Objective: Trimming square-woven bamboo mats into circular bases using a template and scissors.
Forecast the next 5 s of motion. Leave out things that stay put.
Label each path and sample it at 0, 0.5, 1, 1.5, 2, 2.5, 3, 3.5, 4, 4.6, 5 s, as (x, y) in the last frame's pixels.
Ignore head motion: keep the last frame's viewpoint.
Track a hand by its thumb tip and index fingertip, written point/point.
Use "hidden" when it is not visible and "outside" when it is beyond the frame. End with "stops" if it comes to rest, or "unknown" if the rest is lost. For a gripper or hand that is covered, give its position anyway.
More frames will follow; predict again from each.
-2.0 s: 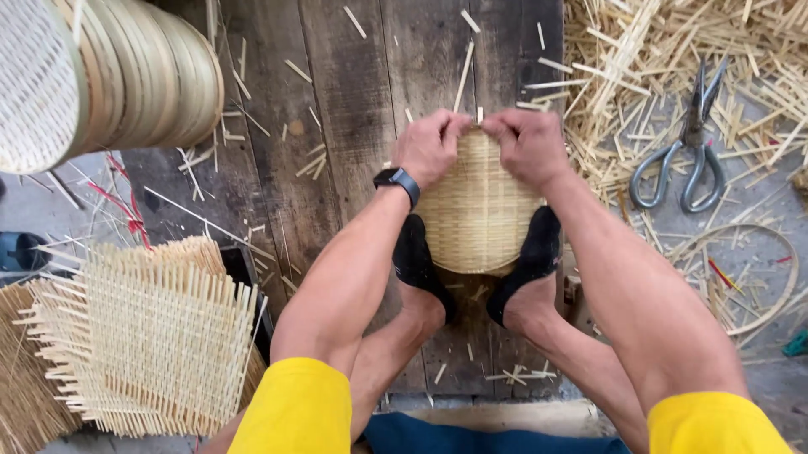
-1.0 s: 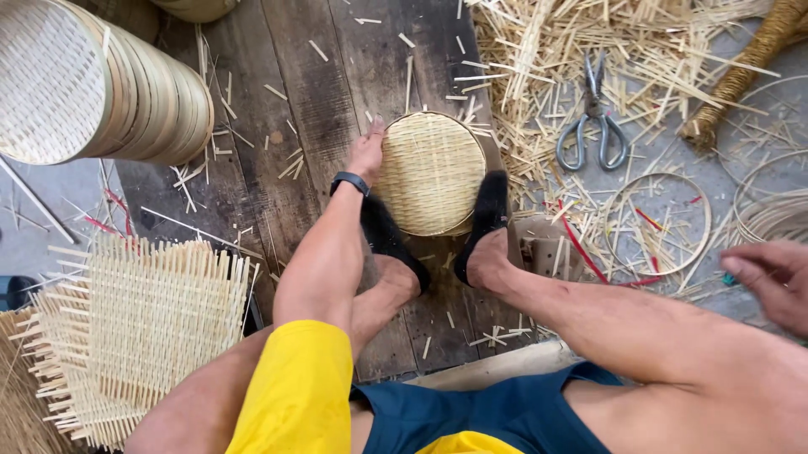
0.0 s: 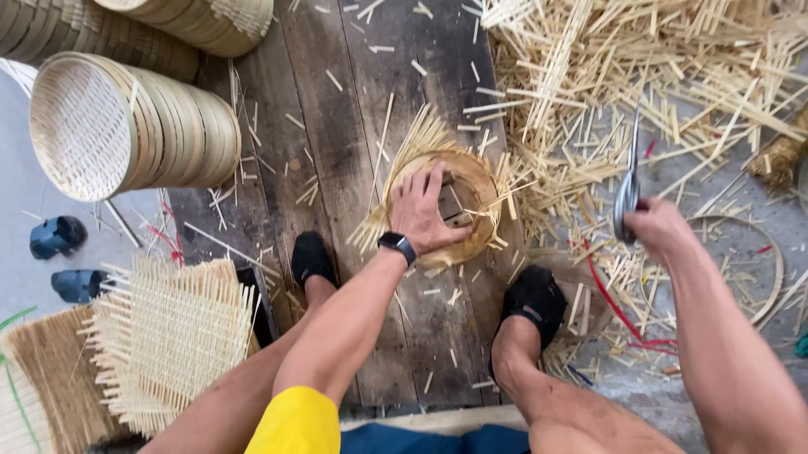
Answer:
woven bamboo tray: (423, 141) (449, 151) (438, 146) (397, 179) (410, 172) (441, 156) (476, 148) (469, 166) (434, 163) (458, 163) (423, 197)
round wooden template with handle: (448, 202) (460, 215) (458, 208) (453, 204) (462, 210) (462, 221) (465, 213) (467, 221) stops
large metal scissors: (629, 187) (599, 208) (581, 226) (537, 219) (548, 196) (555, 199) (552, 186) (558, 187) (564, 178) (553, 196) (546, 190)
left hand: (472, 236)/(441, 162) (472, 242)/(463, 174) (484, 237)/(450, 170) (474, 229)/(419, 175) (476, 241)/(431, 174) (464, 257)/(459, 180) (485, 246)/(453, 179) (472, 255)/(479, 188) (454, 259)/(485, 200) (475, 268)/(486, 205) (483, 261)/(479, 211)
right hand: (622, 221)/(632, 216) (567, 231)/(575, 233) (545, 251)/(554, 257) (540, 244)/(578, 236) (549, 214)/(589, 214) (567, 211)/(593, 209) (564, 201)/(595, 196) (563, 194)/(592, 188) (555, 206)/(601, 176) (576, 194)/(590, 194) (563, 203)/(586, 193)

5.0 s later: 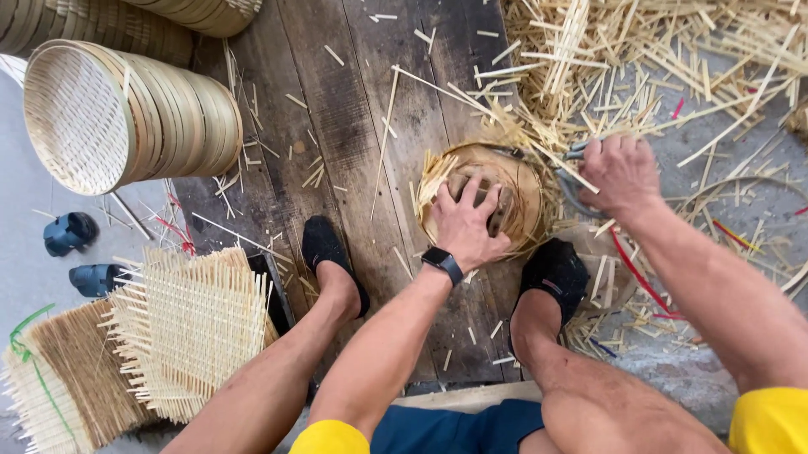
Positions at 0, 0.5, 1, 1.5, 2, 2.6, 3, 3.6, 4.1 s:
woven bamboo tray: (436, 174) (449, 160) (458, 160) (490, 155) (471, 147) (467, 155) (469, 143) (472, 151) (490, 264)
large metal scissors: (566, 161) (570, 160) (558, 164) (553, 158) (562, 160) (579, 149) (677, 235) (675, 61) (632, 131)
left hand: (500, 238)/(496, 186) (475, 247)/(496, 200) (464, 247)/(497, 217) (488, 221)/(436, 172) (469, 227)/(452, 157) (451, 231)/(482, 171) (475, 220)/(440, 156) (446, 194)/(423, 162) (492, 149)/(488, 149)
right hand: (585, 174)/(609, 162) (587, 171)/(611, 164) (581, 171)/(596, 162) (562, 181)/(595, 158) (570, 178)/(602, 159) (599, 172)/(619, 171) (657, 244)/(677, 245) (662, 90)/(696, 97) (538, 192)/(546, 183)

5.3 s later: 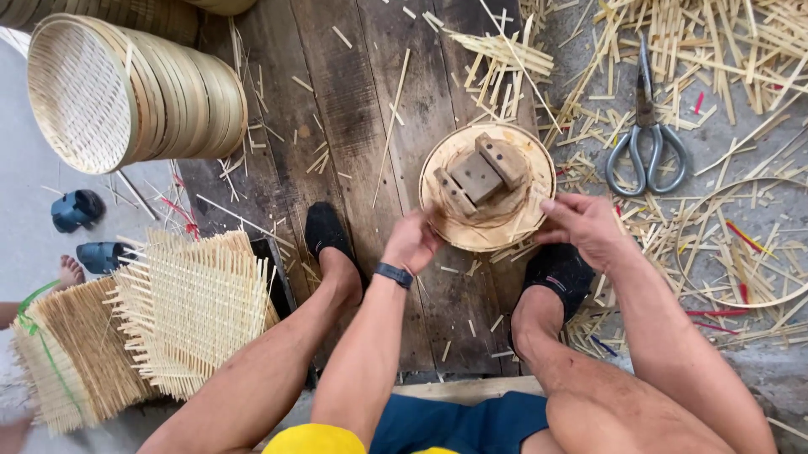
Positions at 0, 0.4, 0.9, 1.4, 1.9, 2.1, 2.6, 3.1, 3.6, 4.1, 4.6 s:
woven bamboo tray: (487, 130) (480, 130) (481, 167) (422, 199) (424, 188) (423, 188) (154, 40) outside outside hidden hidden
round wooden template with handle: (484, 184) (478, 185) (486, 218) (543, 194) (630, 185) (612, 184) (615, 203) (640, 220) (571, 200) (512, 206) (471, 192)
square woven bamboo mat: (199, 309) (199, 309) (199, 309) (199, 309) (199, 309) (199, 309) (199, 309) (199, 309) (199, 309) (192, 314) (342, 122)
left hand: (433, 203)/(436, 202) (437, 215)/(442, 215) (458, 177)/(466, 164) (360, 172)/(382, 179) (386, 210)/(368, 197) (463, 245)/(455, 215) (207, 121)/(220, 98) outside (267, 197)/(216, 145) (310, 266)/(293, 237) (377, 249)/(383, 228)
right hand: (543, 203)/(537, 201) (530, 210)/(527, 208) (468, 253)/(518, 182) (529, 239)/(593, 164) (621, 215)/(695, 174) (612, 216)/(683, 174) (613, 227)/(676, 194) (636, 239)/(686, 198) (613, 213)/(629, 179) (583, 183)/(555, 173) (555, 193)/(543, 191)

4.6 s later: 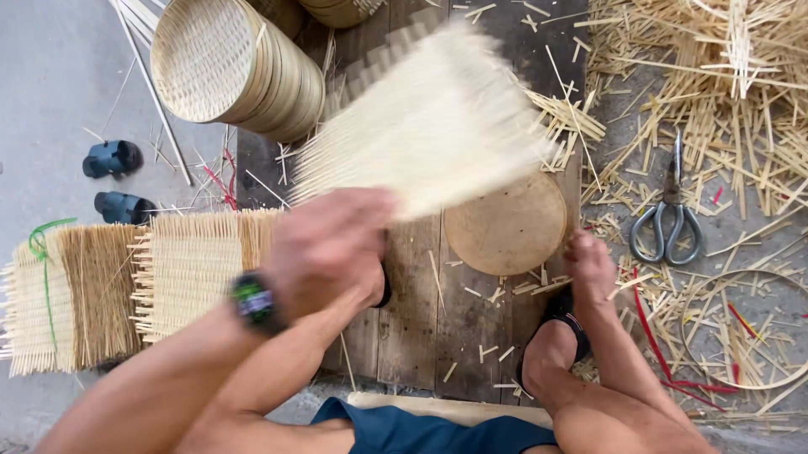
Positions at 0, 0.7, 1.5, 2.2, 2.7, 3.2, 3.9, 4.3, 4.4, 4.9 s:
square woven bamboo mat: (423, 132) (506, 217) (522, 220) stops
thin bamboo hoop: (749, 330) (749, 330) outside (594, 180) (581, 340) (559, 207) (523, 197) (514, 222) stops
left hand: (416, 251)/(429, 233) (441, 219)/(427, 208) (459, 179)/(427, 153) (463, 193)/(499, 203) (514, 171)/(525, 249) (460, 163)/(486, 180) (445, 159)/(456, 170) (457, 210)/(452, 207) stops
right hand: (581, 241)/(569, 238) (556, 233)/(566, 220) (784, 325)/(786, 323) (748, 175)/(737, 173) (532, 251)/(537, 237) (618, 163)/(611, 165) (600, 203)/(602, 201) (577, 226)/(584, 224) (578, 224)/(585, 221) (581, 229)/(589, 226)

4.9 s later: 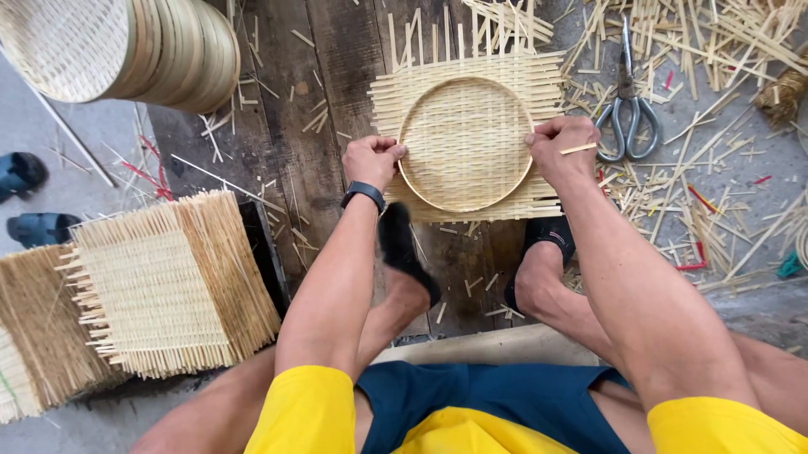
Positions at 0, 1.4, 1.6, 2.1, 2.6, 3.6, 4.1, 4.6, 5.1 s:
round wooden template with handle: hidden hidden hidden hidden hidden (473, 80) (469, 127) (469, 106) (485, 117)
large metal scissors: (626, 96) (626, 96) (626, 96) (626, 96) (626, 96) (626, 96) (601, 85) (614, 161) (567, 132)
square woven bamboo mat: (467, 136) (490, 103) (488, 95) (469, 130) (461, 135) (491, 54) (467, 60) (437, 46) (433, 82)
thin bamboo hoop: (465, 144) (482, 124) (476, 122) (468, 133) (461, 136) (478, 71) hidden hidden hidden
left hand: (402, 146)/(394, 140) (461, 60)/(462, 59) (456, 61)/(458, 64) (455, 60)/(451, 71) (460, 62)/(445, 88) (467, 94)/(451, 86) (452, 179)/(471, 97) (501, 129)/(454, 66) (517, 136)/(457, 79)
right hand: (530, 136)/(537, 131) (435, 193)/(435, 137) (446, 154)/(445, 121) (476, 62)/(476, 64) (496, 56)/(501, 89) (720, 99)/(747, 106) (591, 143)/(627, 119) (600, 181)/(627, 179) (582, 152)/(604, 151)

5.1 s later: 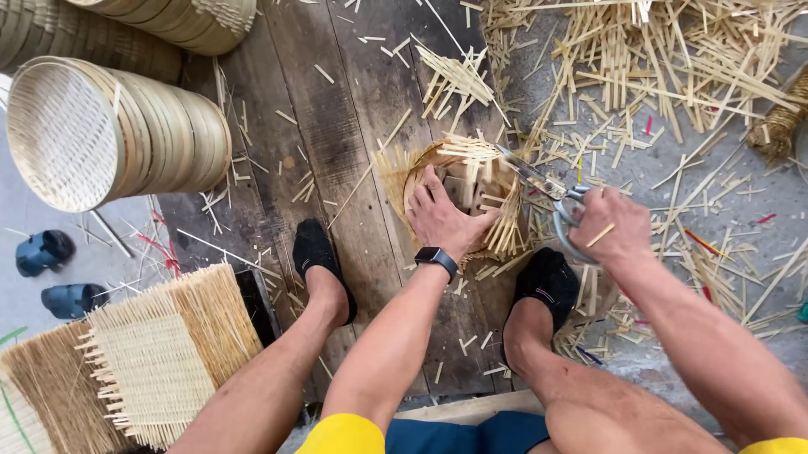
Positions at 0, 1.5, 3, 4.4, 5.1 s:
round wooden template with handle: (460, 197) (459, 203) (463, 210) (463, 220) (460, 205)
large metal scissors: (555, 194) (558, 183) (540, 163) stops
square woven bamboo mat: (404, 170) (447, 141) (433, 150) (453, 172) (480, 156)
left hand: (495, 212)/(427, 164) (472, 245)/(446, 163) (452, 252)/(486, 197) (469, 255)/(492, 239) (471, 232)/(422, 177)
right hand: (573, 214)/(599, 210) (577, 184)/(592, 185) (549, 182)/(574, 167) (565, 185)/(570, 168) (568, 176)/(578, 173)

